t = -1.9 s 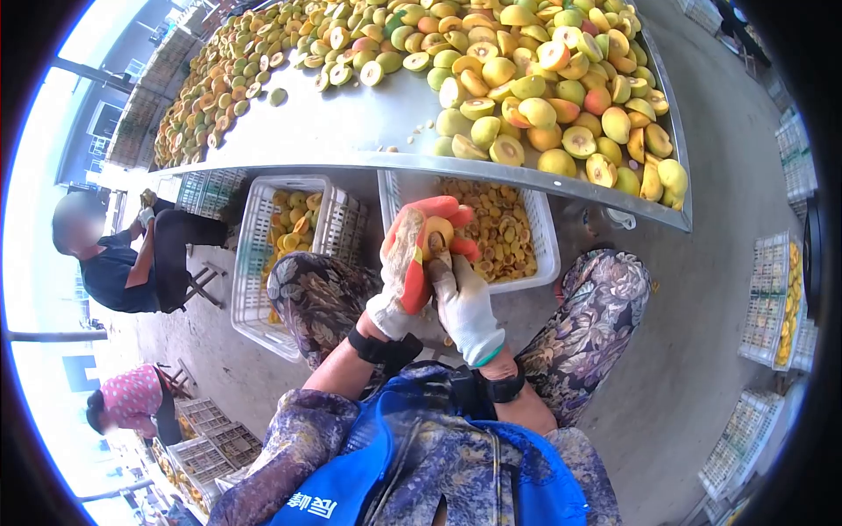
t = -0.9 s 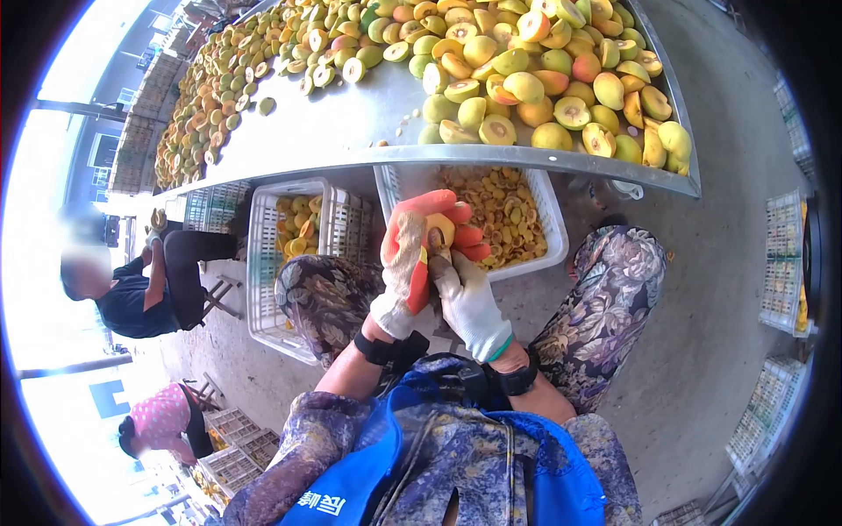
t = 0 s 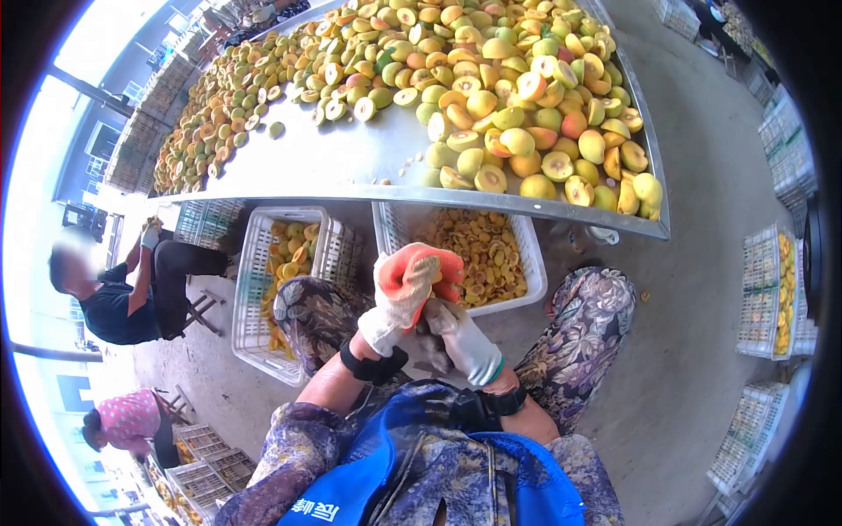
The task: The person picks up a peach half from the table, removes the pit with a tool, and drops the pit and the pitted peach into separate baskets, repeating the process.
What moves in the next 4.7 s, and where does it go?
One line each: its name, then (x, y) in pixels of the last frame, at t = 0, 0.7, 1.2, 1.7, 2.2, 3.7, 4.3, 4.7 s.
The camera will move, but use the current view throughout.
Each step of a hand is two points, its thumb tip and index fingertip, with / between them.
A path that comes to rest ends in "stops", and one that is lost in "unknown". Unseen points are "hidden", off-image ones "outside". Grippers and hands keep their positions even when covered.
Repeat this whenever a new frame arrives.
metal pitting tool: (430, 297) (442, 283) (482, 13) (420, 13) (399, 73) (428, 65) (483, 51) (402, 32)
left hand: (432, 256)/(449, 266) (264, 230)/(263, 228) (310, 164)/(312, 160) stops
right hand: (427, 299)/(417, 323) (453, 271)/(437, 292) (475, 24)/(476, 33) (423, 13)/(428, 6) (394, 76)/(404, 72) (433, 69)/(438, 63) (478, 55)/(487, 55) (398, 39)/(410, 37)

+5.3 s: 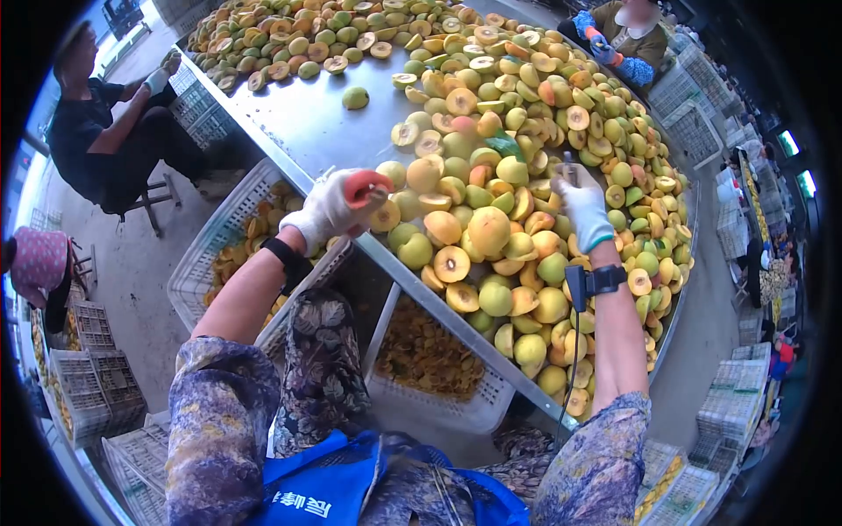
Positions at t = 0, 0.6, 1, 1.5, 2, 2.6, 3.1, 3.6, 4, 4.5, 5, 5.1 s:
metal pitting tool: (568, 166) (557, 330) (503, 433) (464, 461) (478, 426) (432, 418) (430, 416) (429, 415) (422, 418) (431, 422) (461, 477) (472, 477)
orange-yellow peach half: (442, 227) (497, 307) (456, 394) (428, 399) (417, 377) (431, 393) (433, 400) (434, 403) (433, 406) (441, 409) (475, 441) (480, 427)
small green leaf: hidden (510, 313) (477, 430) (428, 461) hidden hidden hidden hidden hidden hidden hidden hidden
left hand: (378, 190)/(381, 190) (509, 327)/(527, 283) (465, 452)/(481, 396) (419, 411)/(451, 402) (418, 380)/(442, 369) (440, 409)/(458, 382) (444, 414)/(462, 392) (450, 415)/(464, 401) (451, 423)/(464, 408) (469, 425)/(472, 416) (506, 479)/(502, 474) (513, 456)/(508, 463)
right hand: (553, 180)/(556, 171) (533, 345)/(524, 323) (478, 427)/(487, 419) (439, 455)/(450, 455) (457, 448)/(459, 432) (420, 423)/(436, 420) (422, 422)/(438, 421) (417, 423)/(433, 417) (419, 420)/(429, 409) (425, 425)/(413, 420) (479, 467)/(447, 485) (492, 477)/(464, 494)

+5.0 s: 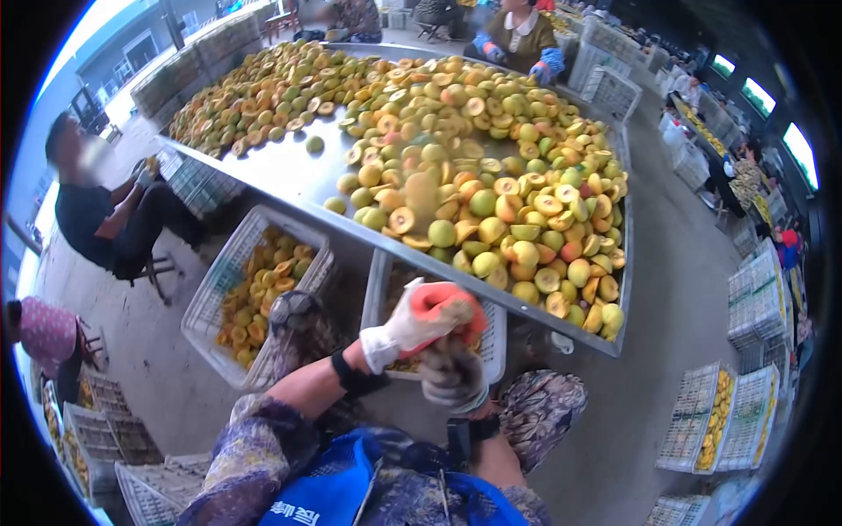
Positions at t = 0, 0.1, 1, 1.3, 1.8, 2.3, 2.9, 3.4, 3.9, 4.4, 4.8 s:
metal pitting tool: (445, 350) (451, 340) (458, 310) (456, 302) (457, 305) (462, 304) (440, 316) (438, 317) (430, 322) (430, 321) (437, 333)
large yellow peach half: (420, 189) (420, 189) (404, 191) (424, 272) (441, 295) (425, 293) (442, 304) (443, 306) (440, 310) (441, 310) (448, 313)
left hand: (470, 305)/(475, 322) (464, 280)/(470, 301) (406, 173)/(414, 170) (411, 243)/(437, 250) (429, 273)/(452, 267) (432, 283)/(439, 261) (442, 294)/(447, 274) (438, 291)/(451, 277) (442, 291)/(455, 284) (444, 292)/(456, 285) (450, 291)/(460, 290)
right hand: (458, 336)/(435, 362) (472, 338)/(452, 363) (461, 312)/(440, 326) (448, 315)/(445, 317) (455, 317)/(446, 330) (459, 316)/(451, 326) (435, 327)/(433, 331) (430, 324)/(430, 328) (428, 326)/(418, 327) (428, 327)/(419, 329) (433, 325)/(420, 341)

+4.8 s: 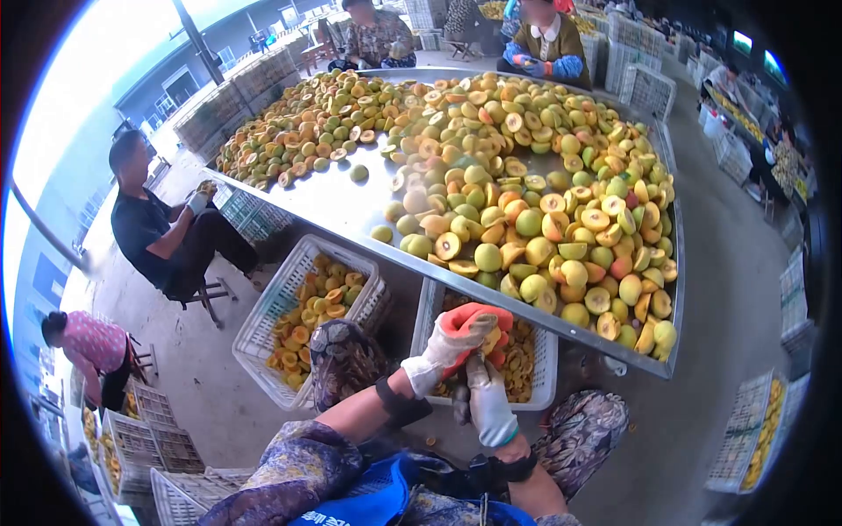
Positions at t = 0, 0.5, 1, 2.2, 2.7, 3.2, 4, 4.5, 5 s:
metal pitting tool: (479, 360) (478, 367) (480, 359) (488, 336) (475, 338) (473, 335) (485, 335) (494, 341) (506, 338)
large yellow peach half: (491, 339) (489, 341) (493, 336) (501, 312) (487, 322) (490, 322) (502, 322) (502, 331) (501, 314)
left hand: (491, 318)/(502, 316) (489, 327)/(502, 317) (492, 322)/(504, 311) (490, 301)/(507, 285) (486, 300)/(499, 297) (494, 297)/(507, 304) (498, 302)/(511, 296) (509, 307)/(517, 308) (486, 282)/(516, 290)
right hand: (475, 352)/(463, 368) (476, 357)/(462, 383) (483, 350)/(466, 378) (485, 329)/(469, 346) (473, 337)/(456, 352) (467, 340)/(457, 347) (482, 336)/(463, 345) (491, 344)/(477, 370) (523, 341)/(498, 373)

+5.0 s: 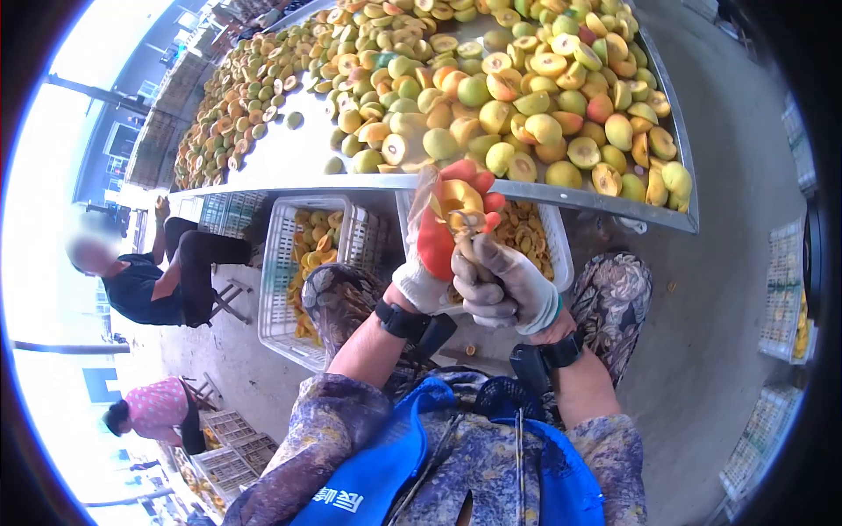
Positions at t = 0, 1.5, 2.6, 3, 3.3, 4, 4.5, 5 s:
metal pitting tool: (462, 233) (481, 214) (445, 251) (438, 261) (448, 264) hidden hidden hidden
yellow peach half: hidden (443, 234) (432, 245) (426, 254) (434, 246) (397, 252) (384, 260) (373, 259)
left hand: (423, 173)/(467, 169) (414, 211)/(451, 202) (410, 228)/(444, 210) (411, 229)/(445, 226) (426, 217)/(456, 233) (397, 235)/(418, 227) (388, 248)/(406, 242) (377, 252)/(386, 251)
right hand: (485, 231)/(469, 277) (468, 230)/(462, 233) (442, 257)/(447, 263) (437, 268)/(438, 275) (448, 264)/(441, 278) (455, 253)/(441, 266) (450, 271)/(448, 268) (368, 287)/(370, 288)

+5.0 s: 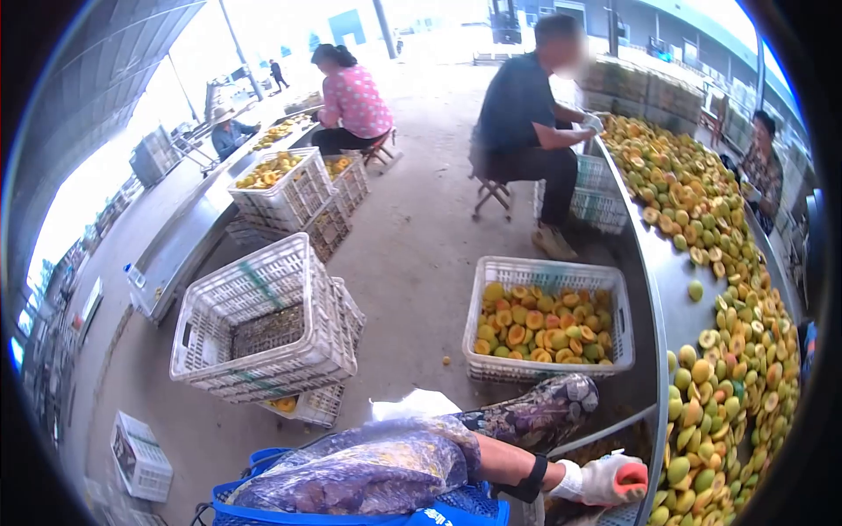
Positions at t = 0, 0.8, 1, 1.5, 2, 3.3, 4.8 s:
yellow peach half: (633, 483) (630, 501) (630, 515) (638, 517) outside hidden hidden
left hand: (640, 493)/(636, 490) (634, 510)/(631, 504) outside/(627, 525) outside outside (520, 339)/(531, 333) (507, 325)/(504, 320)
right hand: (594, 452)/(586, 446) (605, 483)/(585, 485) outside outside outside (583, 509)/(563, 509) (582, 494)/(561, 497)

